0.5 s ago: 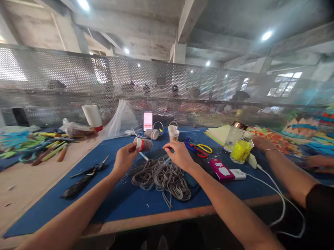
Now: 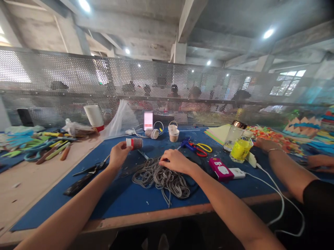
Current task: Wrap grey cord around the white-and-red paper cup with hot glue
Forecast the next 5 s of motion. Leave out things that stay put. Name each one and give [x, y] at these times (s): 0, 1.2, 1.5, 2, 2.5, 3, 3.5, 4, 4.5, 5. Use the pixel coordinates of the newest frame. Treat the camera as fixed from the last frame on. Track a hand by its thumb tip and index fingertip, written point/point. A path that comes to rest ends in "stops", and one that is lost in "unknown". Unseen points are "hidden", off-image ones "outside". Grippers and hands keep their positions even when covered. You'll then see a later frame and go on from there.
white-and-red paper cup: [134, 144] [129, 158] stops
left hand: [133, 146]/[131, 143] [159, 163]/[159, 164] [160, 163]/[161, 162] [161, 165]/[160, 162] [160, 164]/[161, 169] [149, 138]/[148, 140] [88, 97]/[91, 95] [104, 123]/[108, 113] [163, 150]/[164, 157] [149, 139]/[153, 139]
right hand: [160, 163]/[161, 163] [157, 157]/[159, 158] [157, 158]/[160, 157] [163, 148]/[164, 152] [167, 143]/[166, 148] [168, 146]/[167, 153] [175, 145]/[175, 150] [175, 143]/[173, 148] [167, 147]/[164, 150] [165, 157]/[164, 160]

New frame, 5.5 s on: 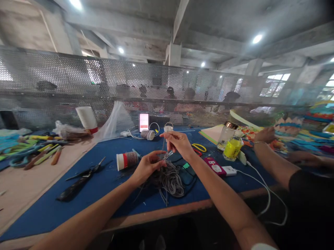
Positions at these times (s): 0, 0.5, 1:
right hand: [166, 135]/[160, 136] [168, 130]/[162, 129] [170, 133]/[167, 123]

